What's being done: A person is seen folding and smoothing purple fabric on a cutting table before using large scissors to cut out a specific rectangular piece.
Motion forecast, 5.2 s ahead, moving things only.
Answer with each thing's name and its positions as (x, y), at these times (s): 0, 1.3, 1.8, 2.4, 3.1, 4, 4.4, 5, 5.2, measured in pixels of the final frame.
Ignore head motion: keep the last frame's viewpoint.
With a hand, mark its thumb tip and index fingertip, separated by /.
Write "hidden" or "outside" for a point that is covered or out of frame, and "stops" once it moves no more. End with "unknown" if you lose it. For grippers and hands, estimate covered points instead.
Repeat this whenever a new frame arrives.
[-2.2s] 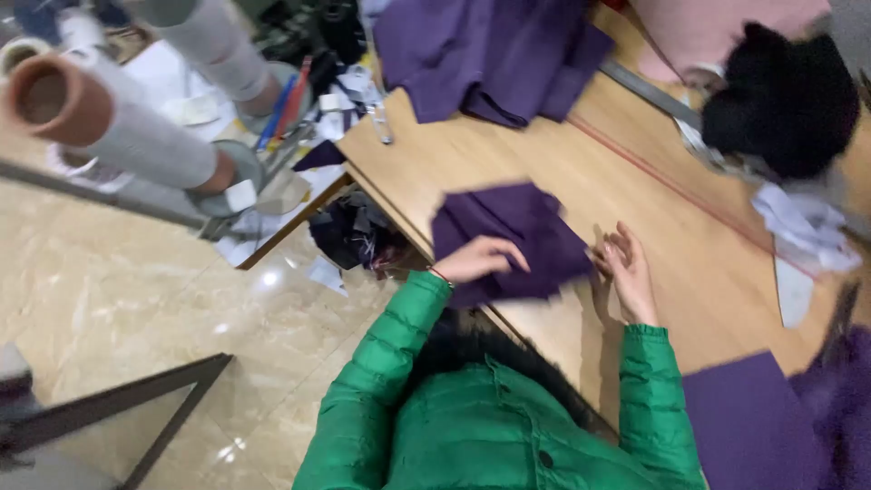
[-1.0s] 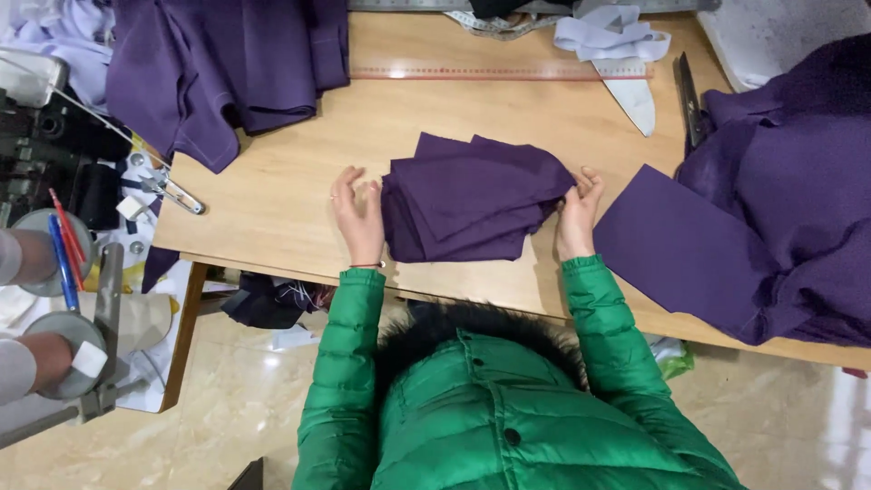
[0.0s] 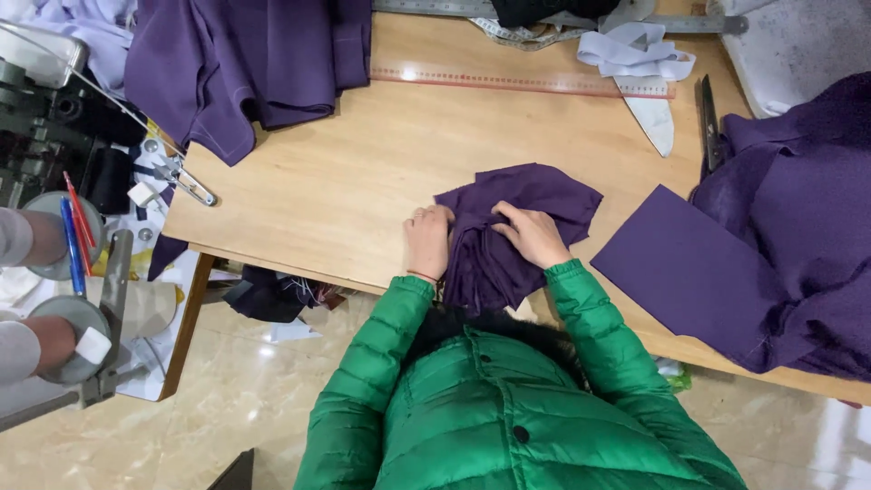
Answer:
large thin plum-purple fabric: (506, 231) (504, 175) (641, 196) (603, 194) (471, 142) (505, 173) (518, 173) (443, 124) (435, 125)
left hand: (452, 223)/(453, 217) (485, 234)/(480, 212) (508, 217)/(480, 170) (471, 176)/(484, 161) (202, 85)/(190, 24) (373, 214)/(379, 187) (255, 174)/(250, 148) (322, 21)/outside (392, 156)/(392, 118)
right hand: (495, 225)/(492, 214) (481, 224)/(479, 218) (818, 223)/(755, 227) (856, 190)/(796, 180) (808, 145)/(815, 127) (793, 165)/(788, 186) (831, 224)/(836, 223) (671, 50)/(695, 29) (613, 136)/(635, 108)

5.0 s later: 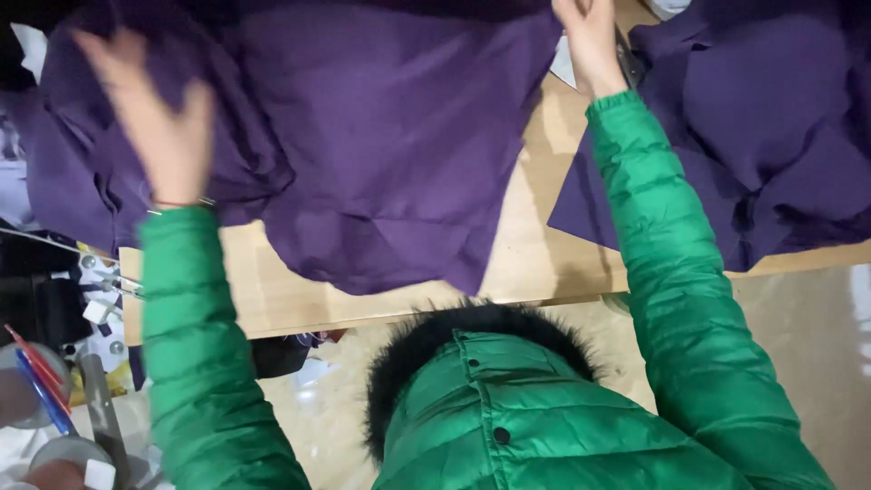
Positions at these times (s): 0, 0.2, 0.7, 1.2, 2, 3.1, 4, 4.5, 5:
large thin plum-purple fabric: (361, 143) (352, 147) (363, 145) (368, 131) (390, 149) (393, 155) (370, 190) (370, 185) (388, 190)
left hand: (197, 91)/(94, 39) (324, 191)/(307, 155) (354, 258)/(334, 221) (434, 270)/(429, 263) (349, 238)/(341, 236) (343, 227)/(338, 228) (169, 213)/(126, 189) (433, 229)/(449, 175) (335, 182)/(334, 153)
right hand: outside (528, 94)/(540, 59) (503, 115)/(502, 87) (435, 251)/(421, 218) (526, 206)/(534, 209) (585, 158)/(580, 170) (645, 101)/(650, 130) (570, 132)/(569, 141) (614, 76)/(616, 97)

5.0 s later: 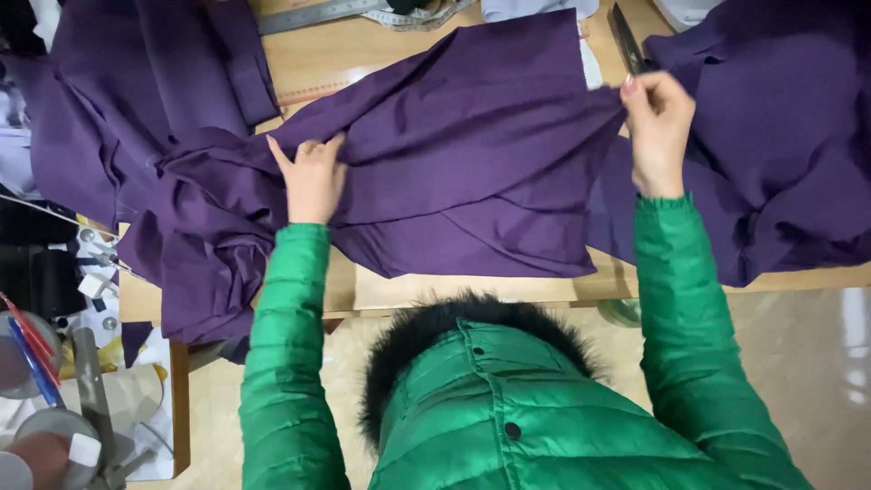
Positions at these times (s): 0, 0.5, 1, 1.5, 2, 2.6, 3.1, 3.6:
left hand: (342, 167)/(343, 137) (238, 263)/(242, 269) (319, 230)/(306, 225) (411, 226)/(402, 210) (404, 166)/(400, 159) (365, 234)/(374, 225) (341, 210)/(351, 202) (349, 208)/(338, 191)
right hand: (629, 77)/(629, 98) (559, 309)/(566, 312) (528, 243)/(533, 243) (583, 148)/(588, 156) (541, 150)/(551, 134) (607, 178)/(624, 167) (648, 153)/(656, 139) (675, 149)/(687, 140)

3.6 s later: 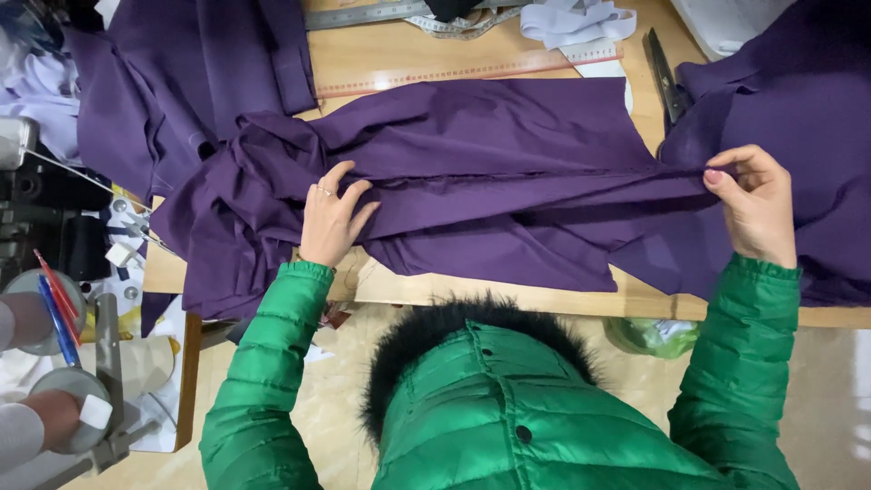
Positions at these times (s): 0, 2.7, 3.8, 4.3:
large thin plum-purple fabric: (408, 184) (347, 49) (352, 136) (351, 135)
left hand: (375, 201)/(366, 185) (72, 168)/(74, 130) (382, 262)/(385, 248) (506, 235)/(516, 216)
right hand: (702, 172)/(715, 165) (668, 121)/(647, 97) (592, 225)/(585, 220) (554, 243)/(561, 247)

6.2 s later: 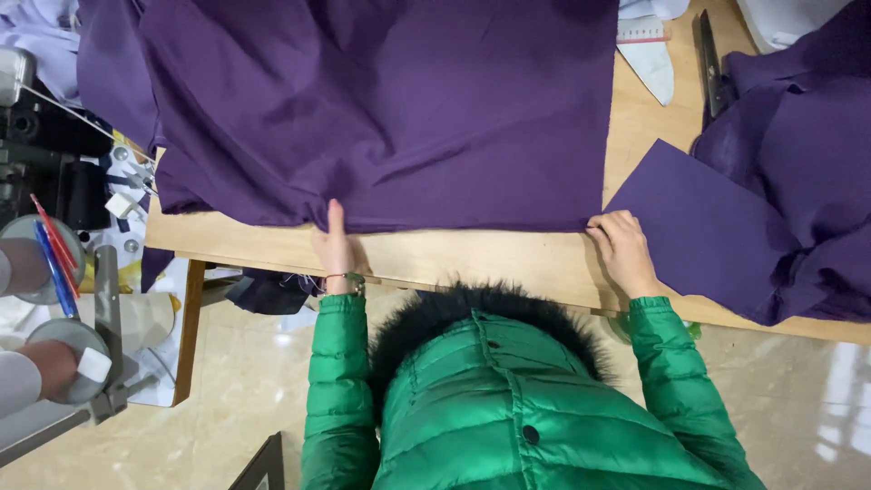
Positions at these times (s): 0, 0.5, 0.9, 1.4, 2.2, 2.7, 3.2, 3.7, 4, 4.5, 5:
left hand: (343, 194)/(336, 197) (315, 217)/(315, 216) (314, 246)/(302, 254) (348, 255)/(334, 256) (350, 248)/(354, 240) (380, 245)/(379, 239) (378, 223)/(388, 215) (384, 223)/(383, 213) (405, 233)/(410, 220) (404, 226)/(399, 225) (392, 218)/(382, 225)
right hand: (588, 229)/(590, 229) (592, 255)/(596, 250) (563, 232)/(560, 214) (581, 260)/(589, 251) (599, 235)/(605, 239) (581, 239)/(582, 235) (578, 216)/(579, 212) (577, 204)/(582, 197) (578, 202)/(576, 196) (589, 189)/(588, 187) (603, 185)/(603, 196)

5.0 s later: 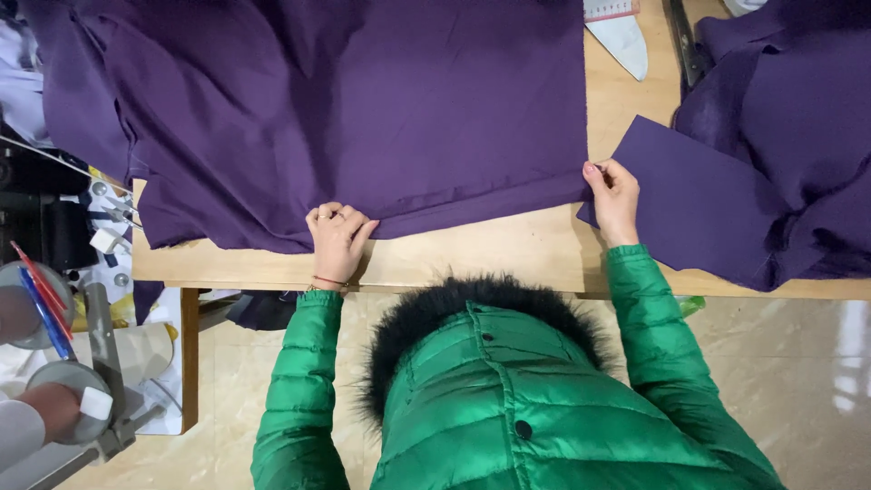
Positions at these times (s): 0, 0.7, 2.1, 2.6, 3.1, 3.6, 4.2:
large thin plum-purple fabric: (354, 116) (354, 119) (347, 91) (359, 121) stops
rectangular purple fabric piece: (694, 197) (694, 197) (694, 197) (680, 198) (696, 203) (727, 179) (492, 193)
left hand: (377, 221)/(368, 229) (416, 262)/(407, 252) (503, 264)/(506, 259) (623, 187)/(606, 159) (624, 186)/(615, 178) (604, 166)/(594, 156) (420, 203)/(407, 187)
right hand: (586, 165)/(587, 176) (550, 174)/(547, 149) (638, 239)/(652, 209) (726, 219)/(757, 215) (731, 225)/(734, 222) (793, 182)/(791, 177) (554, 176)/(568, 155)

